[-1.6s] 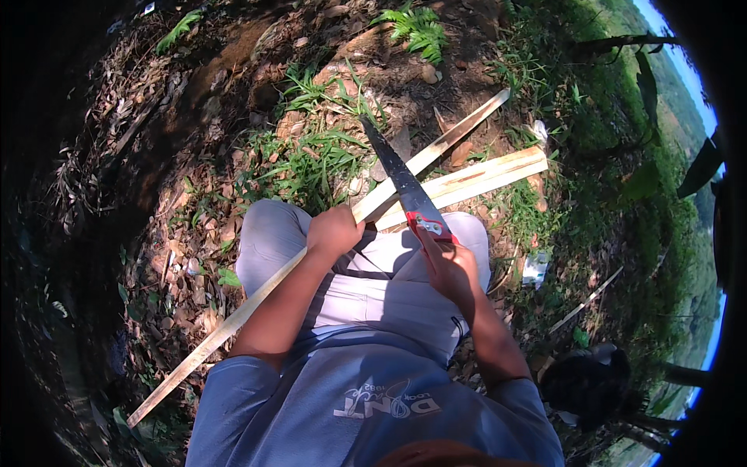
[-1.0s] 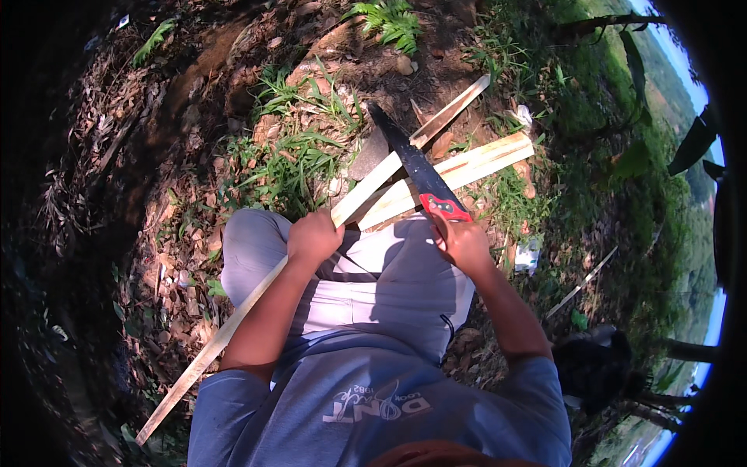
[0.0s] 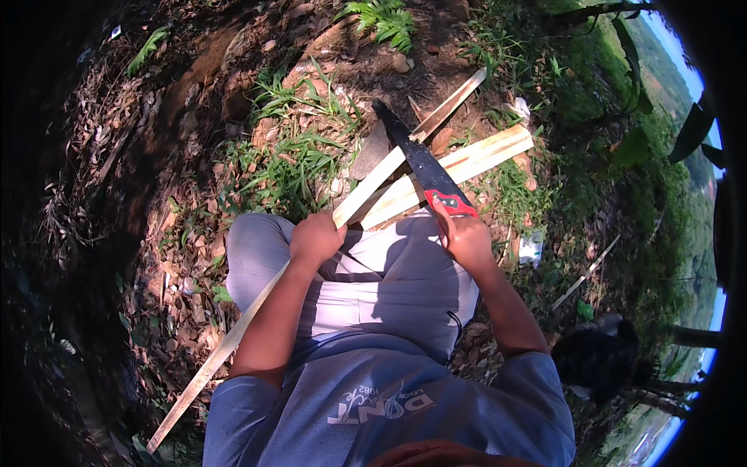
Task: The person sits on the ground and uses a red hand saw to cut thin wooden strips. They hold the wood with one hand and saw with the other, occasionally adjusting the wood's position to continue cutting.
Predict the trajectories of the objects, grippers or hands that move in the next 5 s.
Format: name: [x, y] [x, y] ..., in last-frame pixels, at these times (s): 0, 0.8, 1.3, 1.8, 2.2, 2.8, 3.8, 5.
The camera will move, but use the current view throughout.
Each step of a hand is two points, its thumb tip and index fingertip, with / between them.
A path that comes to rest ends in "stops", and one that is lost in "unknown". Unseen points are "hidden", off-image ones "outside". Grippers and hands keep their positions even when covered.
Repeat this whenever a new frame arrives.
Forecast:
hand saw with red handle: [425, 167] [437, 162] [433, 157] [434, 153] [424, 150] [343, 197] [321, 196] [313, 181]
long thin wooden strip: [342, 215] [342, 215] [340, 217] [339, 213] [321, 212] [272, 242] [287, 218] [299, 213]
left hand: [341, 226]/[327, 226] [342, 227]/[329, 224] [342, 225]/[329, 224] [342, 222]/[329, 223] [322, 232]/[308, 224] [260, 298]/[241, 285] [308, 207]/[297, 208] [316, 209]/[305, 212]
right hand: [446, 224]/[438, 198] [458, 211]/[454, 189] [452, 207]/[444, 182] [445, 200]/[438, 176] [429, 205]/[432, 177] [365, 265]/[358, 238] [353, 248]/[330, 227] [345, 216]/[328, 198]

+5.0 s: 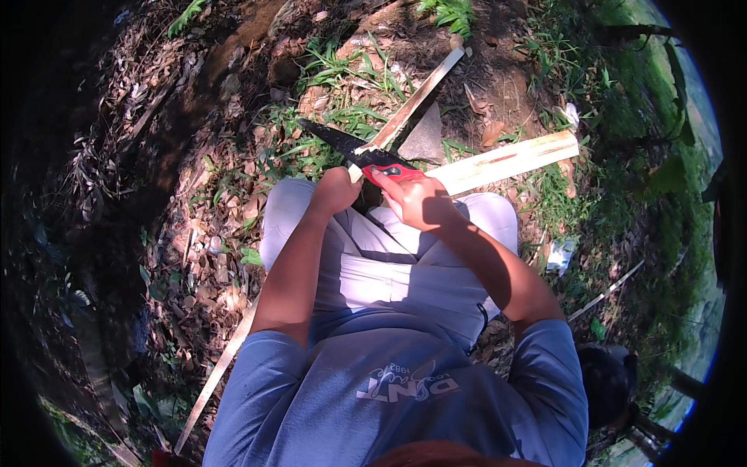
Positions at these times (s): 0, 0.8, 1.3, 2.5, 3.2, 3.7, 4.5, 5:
hand saw with red handle: [364, 154] [369, 162] [379, 163] [430, 218] [445, 237] [440, 250] [428, 177] [455, 218]
long thin wooden strip: [342, 184] [342, 184] [344, 182] [342, 182] [343, 183] [327, 197] [327, 147] [340, 172]
left hand: [361, 183]/[348, 184] [364, 180]/[352, 183] [363, 180]/[350, 181] [360, 182]/[349, 185] [360, 181]/[348, 186] [333, 175]/[339, 193] [343, 120]/[337, 139] [338, 176]/[344, 185]
right hand: [392, 194]/[378, 173] [400, 214]/[385, 190] [404, 216]/[385, 188] [466, 286]/[452, 263] [486, 319]/[472, 296] [464, 336]/[458, 314] [432, 246]/[440, 219] [470, 278]/[479, 252]

